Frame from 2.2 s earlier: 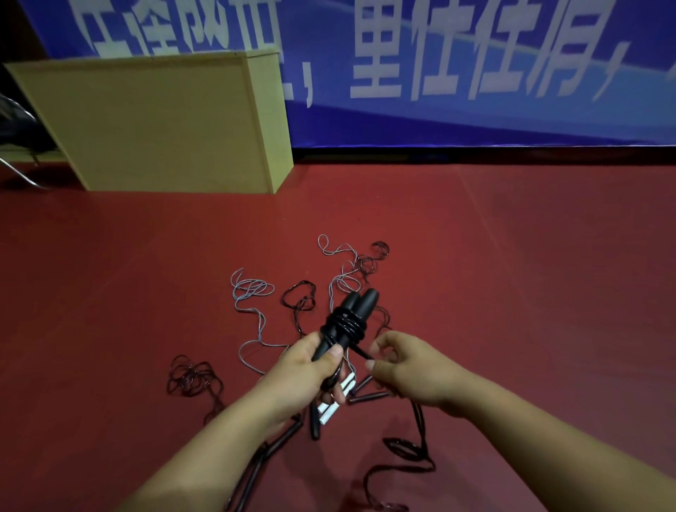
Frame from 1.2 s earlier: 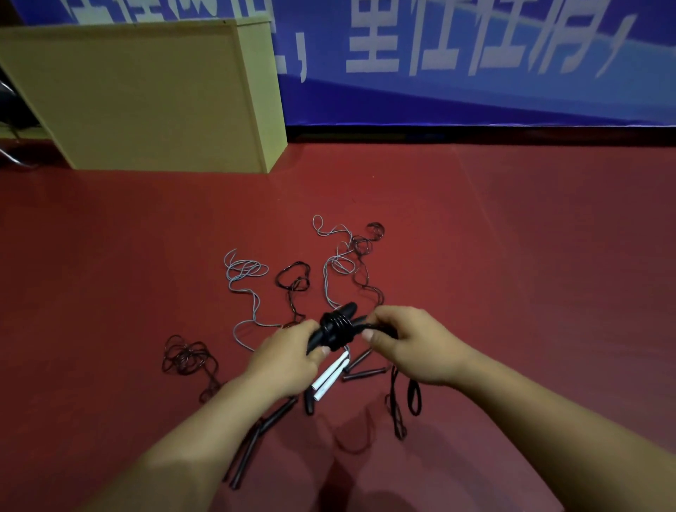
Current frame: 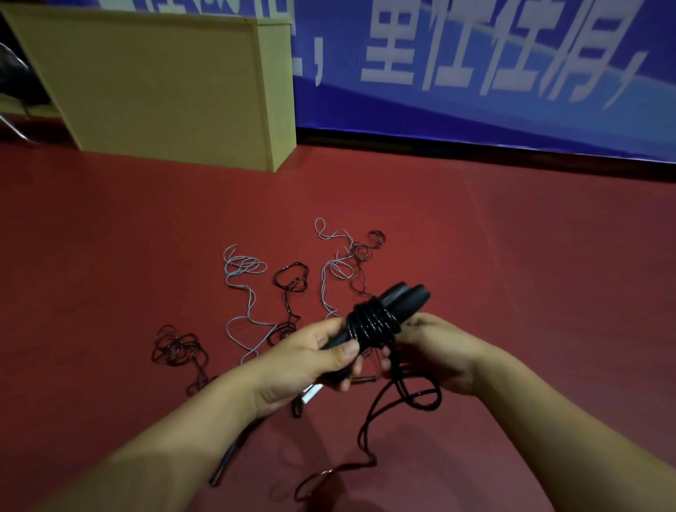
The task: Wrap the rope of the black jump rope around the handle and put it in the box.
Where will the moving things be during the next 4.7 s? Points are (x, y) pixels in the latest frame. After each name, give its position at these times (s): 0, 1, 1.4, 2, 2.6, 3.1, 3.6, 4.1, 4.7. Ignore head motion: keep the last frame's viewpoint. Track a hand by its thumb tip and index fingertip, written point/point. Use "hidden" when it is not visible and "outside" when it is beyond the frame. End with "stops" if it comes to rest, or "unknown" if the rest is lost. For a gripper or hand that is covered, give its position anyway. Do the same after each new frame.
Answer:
black jump rope: (373, 323) (321, 310) (346, 348) (375, 371) (390, 396) (320, 289) (313, 305) (361, 349) (387, 383)
left hand: (363, 346)/(373, 340) (308, 325)/(305, 327) (334, 371)/(321, 365) (361, 388)/(347, 379) (378, 415)/(362, 402) (319, 307)/(315, 313) (311, 320)/(303, 320) (347, 366)/(338, 356) (372, 404)/(370, 390)
right hand: (382, 336)/(374, 340) (379, 331)/(384, 345) (392, 313)/(390, 305) (382, 326)/(380, 323) (376, 342)/(378, 333) (377, 319)/(380, 337) (367, 336)/(380, 348) (386, 316)/(382, 328) (382, 336)/(389, 334)

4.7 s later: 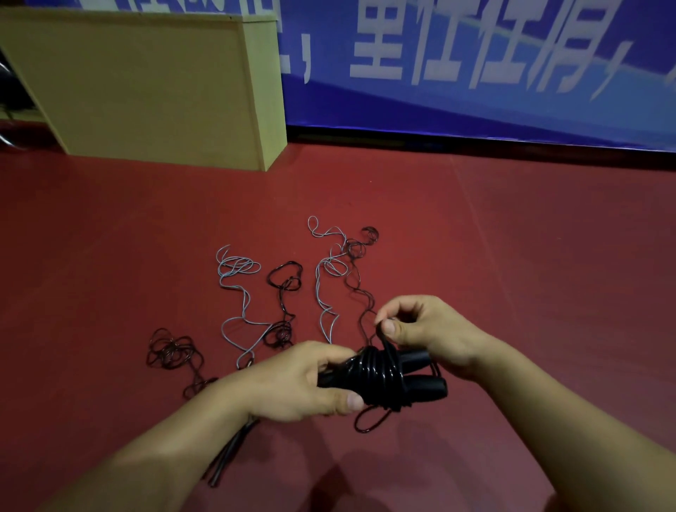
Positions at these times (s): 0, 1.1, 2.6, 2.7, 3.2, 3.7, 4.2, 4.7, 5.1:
black jump rope: (378, 378) (329, 316) (342, 305) (333, 307) (335, 343) (369, 345) (360, 294) (352, 311) (342, 333)
left hand: (364, 399)/(362, 385) (324, 331)/(307, 329) (336, 332)/(333, 332) (329, 328)/(322, 329) (327, 353)/(303, 355) (348, 353)/(349, 342) (348, 264)/(357, 265) (339, 275)/(369, 290) (344, 294)/(362, 313)
right hand: (372, 332)/(379, 329) (338, 362)/(340, 370) (348, 356)/(349, 366) (338, 362)/(342, 369) (353, 363)/(346, 369) (360, 317)/(359, 321) (370, 263)/(363, 269) (361, 286)/(354, 293) (371, 300)/(378, 317)

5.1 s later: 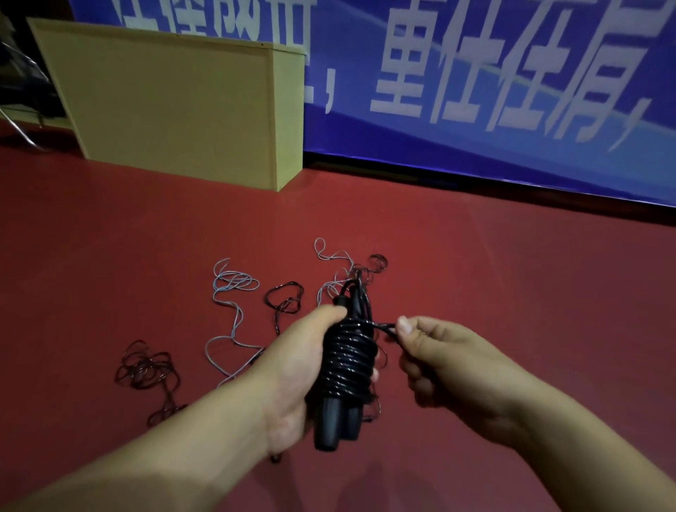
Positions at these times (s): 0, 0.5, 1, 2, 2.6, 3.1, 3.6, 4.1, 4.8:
black jump rope: (348, 362) (333, 384) (342, 392) (352, 386) (362, 387) (368, 399) (361, 407) (358, 412) (275, 404)
left hand: (354, 309)/(376, 337) (371, 338)/(364, 349) (381, 348)/(383, 357) (371, 311)/(389, 343) (378, 317)/(393, 355) (383, 331)/(393, 355) (378, 343)/(368, 367) (386, 361)/(366, 387) (317, 350)/(306, 379)
right hand: (388, 321)/(397, 345) (382, 331)/(384, 315) (384, 324)/(376, 301) (389, 319)/(374, 307) (386, 321)/(387, 323) (391, 325)/(383, 323) (385, 341)/(376, 339) (388, 325)/(392, 332) (326, 303)/(329, 306)

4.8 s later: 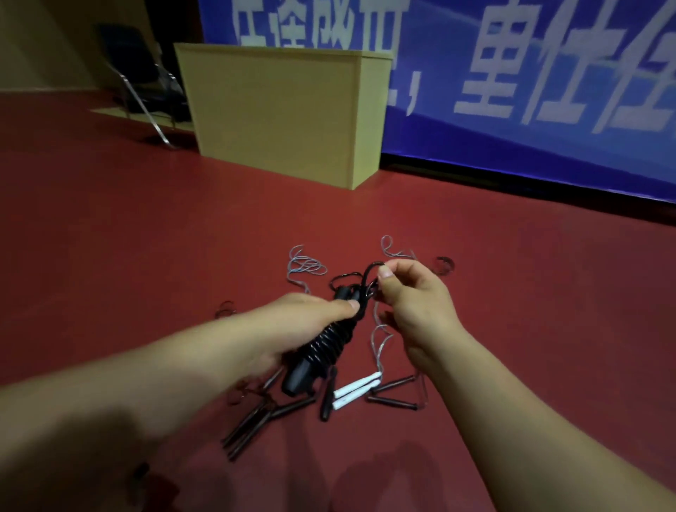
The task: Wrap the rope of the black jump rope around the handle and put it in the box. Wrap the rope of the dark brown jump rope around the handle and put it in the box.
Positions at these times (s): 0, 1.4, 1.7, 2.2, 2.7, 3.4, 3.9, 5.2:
black jump rope: (327, 340) outside outside hidden hidden hidden hidden hidden
dark brown jump rope: (401, 389) (401, 389) (401, 389) (401, 389) (401, 389) (419, 366) (426, 364) (442, 294)
left hand: (365, 303)/(354, 328) outside (68, 507)/(60, 495) (271, 376)/(260, 380) (380, 394)/(368, 393) (398, 415)/(395, 392) (403, 408)/(403, 406) (382, 238)/(375, 248)
right hand: (378, 270)/(380, 271) (74, 493)/(67, 504) (86, 479)/(80, 494) (318, 380)/(323, 400) (415, 420)/(424, 447) (426, 423)/(422, 436) (442, 384)/(445, 386) (454, 268)/(434, 281)

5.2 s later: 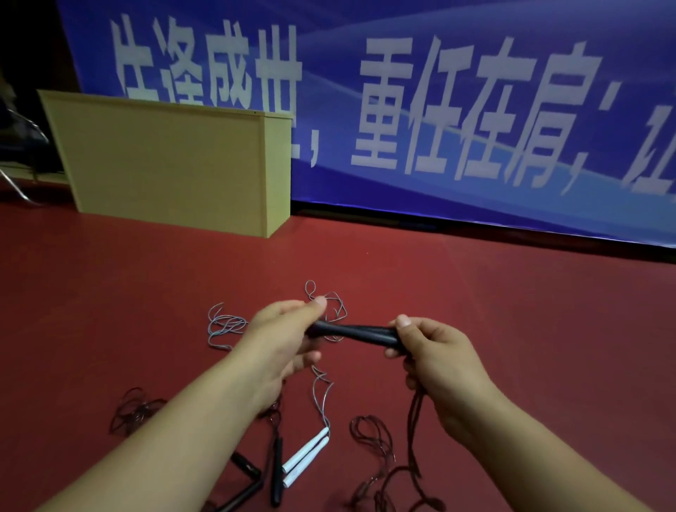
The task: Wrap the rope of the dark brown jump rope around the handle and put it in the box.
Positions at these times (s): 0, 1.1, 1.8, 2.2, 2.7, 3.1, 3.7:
dark brown jump rope: (386, 338) (344, 340) (336, 343) (336, 353) (346, 359) (381, 371) (373, 367)
left hand: (333, 299)/(324, 307) (321, 284)/(336, 292) (303, 286)/(321, 282) (308, 291)/(318, 293) (349, 360)/(348, 366) (381, 388)/(352, 393) (366, 371)/(369, 388)
right hand: (399, 318)/(385, 332) (372, 308)/(351, 358) (351, 349)/(339, 375) (356, 358)/(348, 388) (369, 349)/(365, 358) (384, 324)/(389, 351) (387, 353)/(380, 351)

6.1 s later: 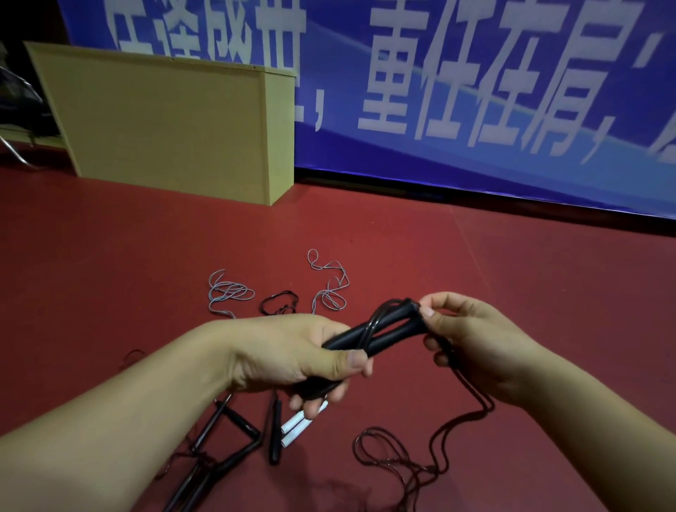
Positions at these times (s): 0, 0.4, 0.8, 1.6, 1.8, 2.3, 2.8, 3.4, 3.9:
dark brown jump rope: (378, 330) (323, 282) (318, 304) (396, 391) (401, 366) (348, 292) (317, 292) (374, 374) (404, 345)
left hand: (370, 355)/(363, 366) (334, 293)/(332, 308) (316, 324)/(308, 333) (379, 425)/(364, 422) (391, 400)/(381, 405) (353, 307)/(348, 326) (319, 303)/(318, 317) (355, 396)/(330, 387) (400, 357)/(401, 375)
right hand: (417, 316)/(417, 312) (381, 333)/(370, 347) (367, 336)/(359, 343) (388, 344)/(390, 345) (388, 348)/(388, 347) (362, 330)/(356, 352) (361, 350)/(361, 356) (381, 321)/(382, 325) (403, 301)/(410, 306)

